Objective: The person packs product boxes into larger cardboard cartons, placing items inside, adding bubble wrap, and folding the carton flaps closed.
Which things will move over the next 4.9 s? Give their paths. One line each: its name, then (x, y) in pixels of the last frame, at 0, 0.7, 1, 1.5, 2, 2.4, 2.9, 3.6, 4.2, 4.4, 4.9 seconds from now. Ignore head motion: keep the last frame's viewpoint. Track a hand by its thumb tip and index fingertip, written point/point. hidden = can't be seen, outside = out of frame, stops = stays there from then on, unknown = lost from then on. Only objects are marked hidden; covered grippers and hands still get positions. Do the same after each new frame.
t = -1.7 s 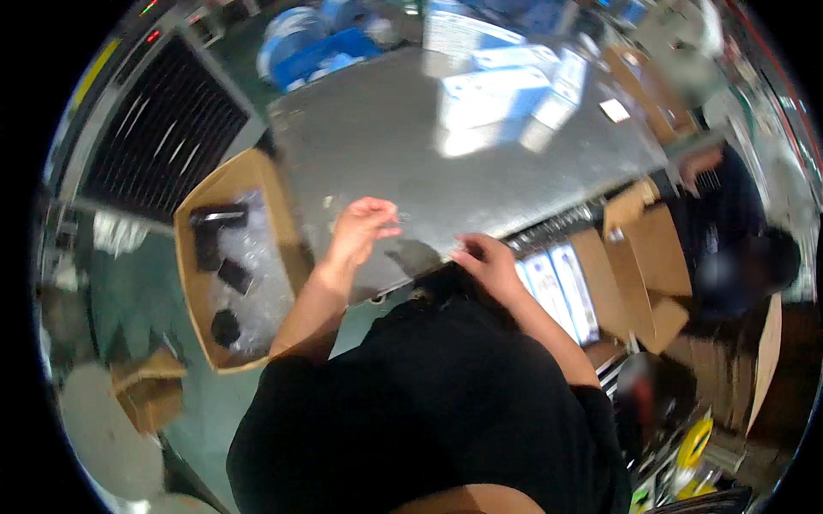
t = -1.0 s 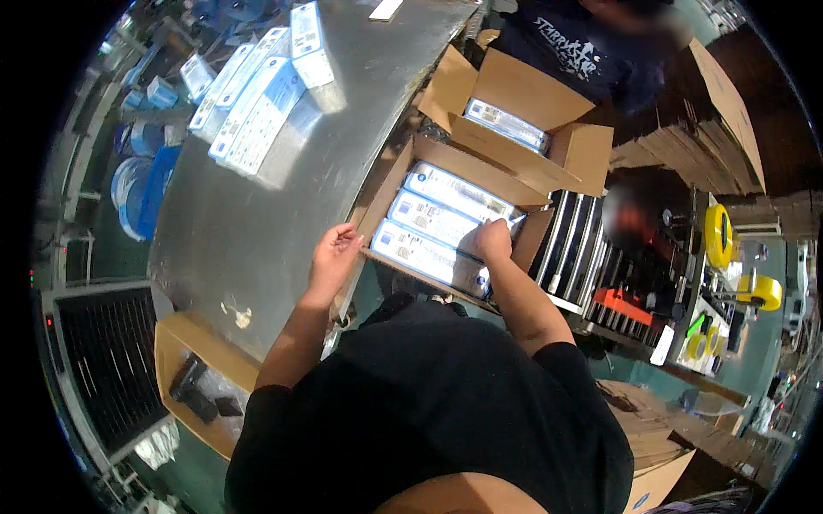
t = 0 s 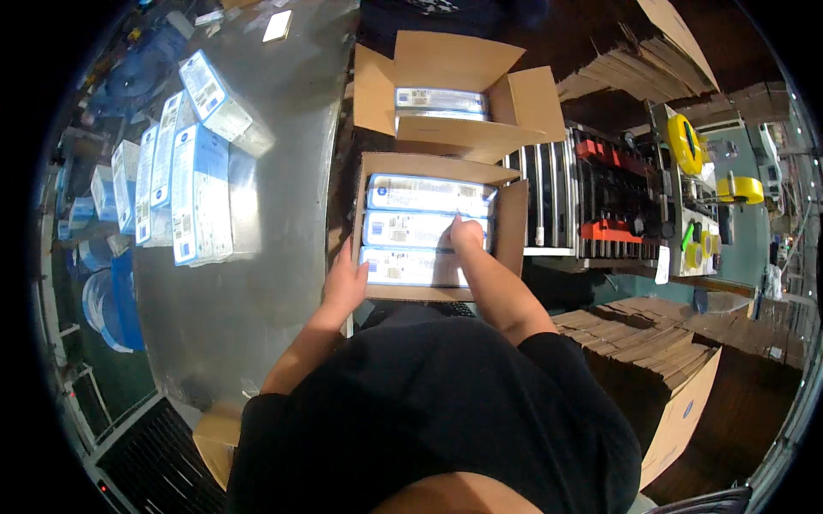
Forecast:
brown cardboard carton: (435, 231) (423, 234) (443, 226) (574, 179) (597, 175) (613, 179) hidden hidden hidden hidden hidden
brown cardboard carton: (682, 418) (682, 418) (682, 418) (682, 418) (682, 418) (683, 411) (682, 424) (499, 275) (527, 245) (533, 248) (495, 234)
left hand: (368, 266)/(348, 237) (381, 249)/(354, 215) (399, 258)/(380, 234) (550, 220)/(539, 173) (592, 201)/(585, 161) (504, 265)/(501, 250) (559, 296)/(589, 256) (379, 197)/(341, 167) (436, 239)/(419, 186) (470, 329)/(477, 266) (436, 245)/(424, 213)
right hand: (455, 216)/(459, 229) (457, 218)/(469, 190) (469, 254)/(479, 220) (573, 192)/(585, 173) (597, 247)/(609, 239) (646, 396)/(664, 386) (662, 394)/(670, 389) (568, 317)/(568, 292) (584, 229)/(580, 196) (530, 264)/(517, 241) (541, 227)/(549, 211)

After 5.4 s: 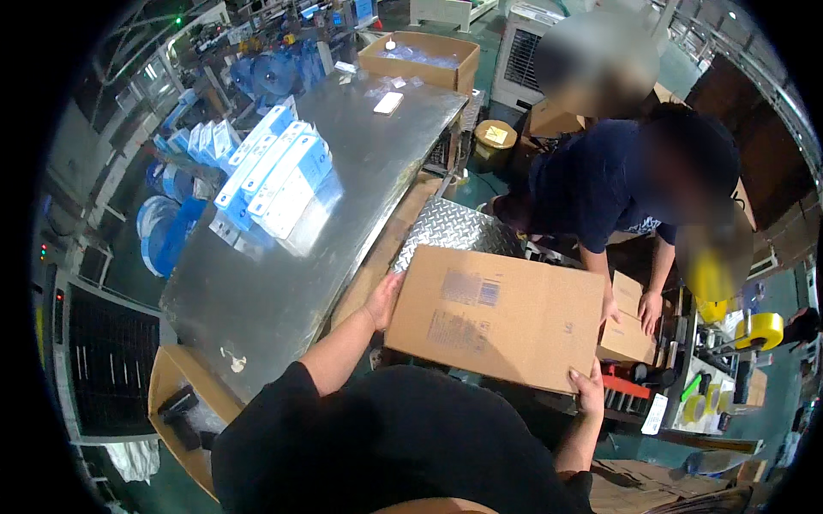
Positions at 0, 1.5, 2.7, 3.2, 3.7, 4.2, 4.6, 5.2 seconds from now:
brown cardboard carton: (495, 317) (429, 300) stops
three blue and white product packs: (276, 173) (263, 255) (418, 304) (420, 297) (420, 297) hidden hidden hidden
three blue and white product packs: hidden hidden (233, 189) (233, 189) (246, 181) (233, 226) (270, 275) (408, 194)
left hand: (390, 270)/(413, 272) (255, 278)/(256, 265) (326, 307)/(323, 291) (218, 265)/(205, 251) (280, 188)/(256, 175) (253, 249)/(247, 247) (253, 293)/(264, 290) (364, 290)/(392, 283)
right hand: (571, 374)/(581, 348) (323, 270)/(344, 258) (445, 295)/(454, 286) (450, 261)/(454, 254) (280, 185)/(303, 164) (273, 234)/(273, 212) (312, 272)/(319, 273) (504, 249)/(494, 185)

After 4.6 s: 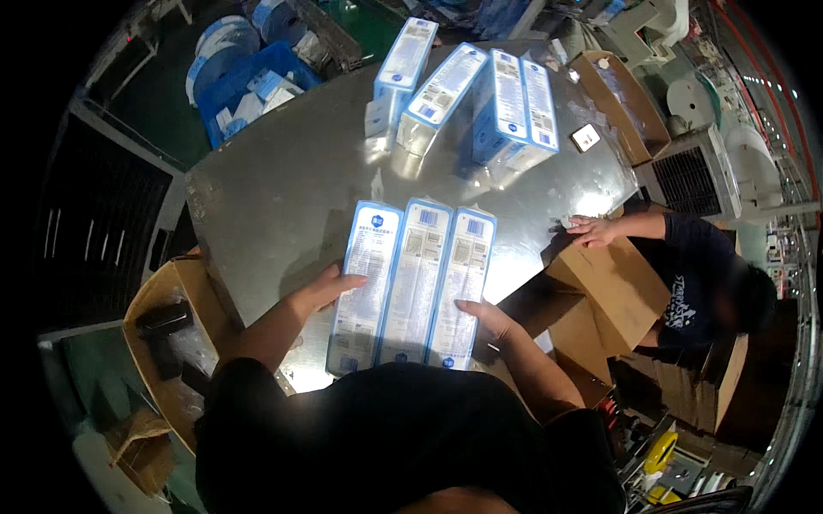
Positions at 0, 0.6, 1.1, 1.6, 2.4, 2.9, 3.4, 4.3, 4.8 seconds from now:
brown cardboard carton: (534, 341) (534, 341) (534, 341) (534, 341) (534, 341) (534, 341) (559, 394) (599, 419) (613, 436)
three blue and white product packs: (414, 289) (636, 384) (534, 359) (539, 384) (539, 384) (539, 384) (539, 384) hidden hidden
left hand: (364, 279)/(366, 266) (523, 384)/(526, 366) (392, 341)/(382, 323) (243, 361)/(240, 361) (465, 391)/(462, 380) (482, 386)/(478, 363) (478, 378)/(504, 360) (536, 419)/(560, 387) (572, 431)/(596, 405)
right hand: (458, 306)/(446, 290) (633, 430)/(654, 375) (521, 391)/(537, 351) (512, 399)/(511, 397) (483, 389)/(492, 383) (525, 367)/(519, 376) (534, 397)/(544, 385) (569, 415)/(587, 408) (585, 438)/(597, 441)

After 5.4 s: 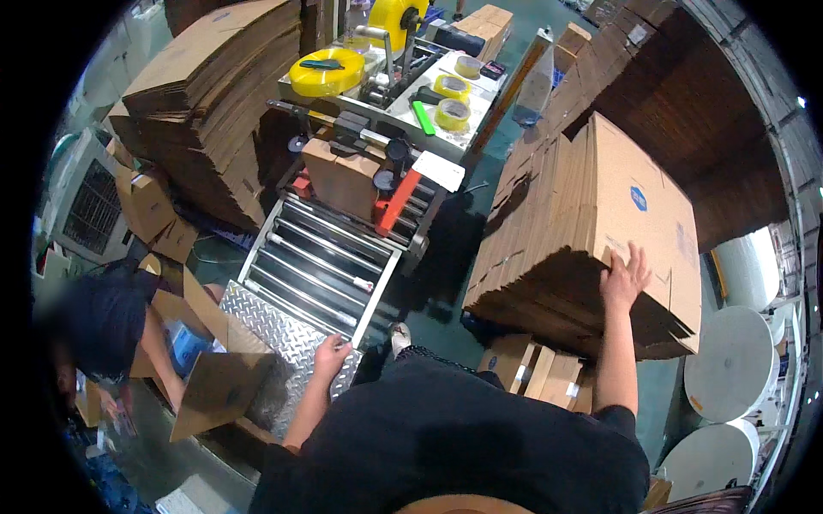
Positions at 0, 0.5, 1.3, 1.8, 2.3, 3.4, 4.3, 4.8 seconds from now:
brown cardboard carton: (646, 225) (643, 242) (359, 424) (294, 456) (277, 403) (275, 374) (266, 440) (247, 460)
left hand: (351, 345)/(339, 335) (331, 376)/(320, 353) (236, 456)/(232, 446) (262, 453)/(234, 472) (290, 476)/(241, 449) (249, 463)/(252, 443) (257, 485)/(254, 485) outside
right hand: (605, 274)/(615, 255) (598, 265)/(601, 256) (414, 384)/(388, 375) (356, 416)/(358, 399) (320, 330)/(274, 309) (341, 301)/(328, 289) (331, 442)/(322, 429) (309, 448)/(307, 437)

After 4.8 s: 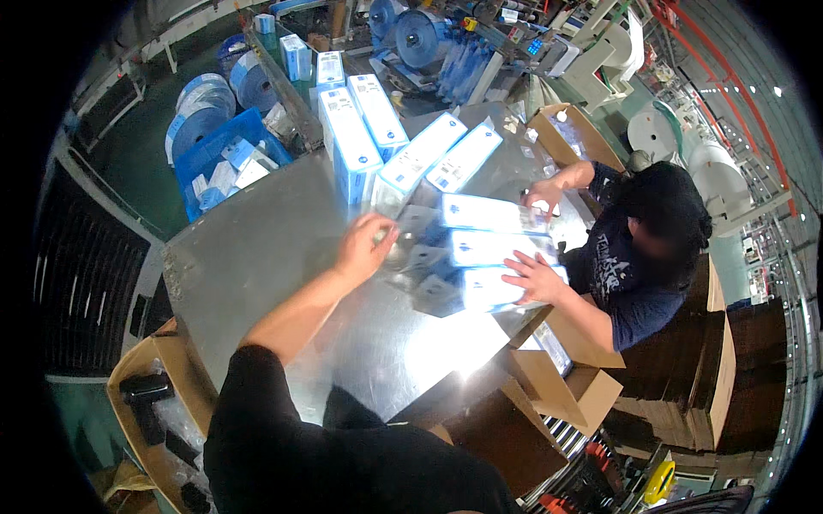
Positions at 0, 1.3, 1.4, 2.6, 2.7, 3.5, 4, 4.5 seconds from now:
three blue and white product packs: (431, 161) (360, 259) (364, 274) (338, 369) (339, 372) (602, 475) (499, 423) (499, 416)
left hand: (395, 234)/(393, 226) (382, 274)/(373, 266) (386, 286)/(379, 277) (302, 360)/(296, 338) (299, 360)/(302, 351) (475, 487)/(491, 453) (427, 451)/(419, 422) (352, 433)/(340, 413)
right hand: (475, 459)/(476, 451) (382, 299)/(395, 269) (390, 328)/(400, 296) (393, 389)/(399, 369) (391, 384)/(386, 375) (584, 486)/(596, 450) (507, 412)/(520, 396) (489, 386)/(492, 378)

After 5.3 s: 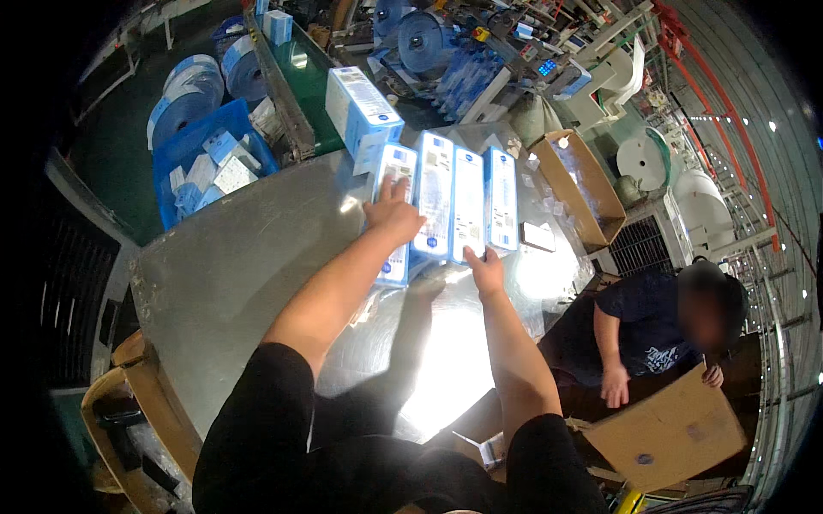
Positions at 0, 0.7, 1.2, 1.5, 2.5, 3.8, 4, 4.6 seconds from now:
brown cardboard carton: (482, 437) (482, 437) (482, 437) (482, 437) (482, 437) (482, 437) (460, 461) (444, 455)
three blue and white product packs: (431, 206) (411, 403) (604, 472) (507, 477) (489, 489) (489, 489) (489, 489) hidden
small clear plastic packet: hidden hidden hidden hidden (223, 481) (512, 469) hidden hidden
left hand: (423, 222)/(412, 223) (356, 412)/(359, 367) (500, 505)/(516, 486) (447, 487)/(441, 477) (217, 471)/(214, 468) (434, 503)/(428, 483) (427, 499)/(447, 467) (426, 461)/(441, 430)
right hand: (467, 251)/(474, 253) (450, 423)/(437, 398) (597, 504)/(607, 469) (519, 475)/(539, 443) (479, 493)/(481, 490) (491, 465)/(502, 465) (521, 482)/(535, 480) (471, 493)/(496, 481)

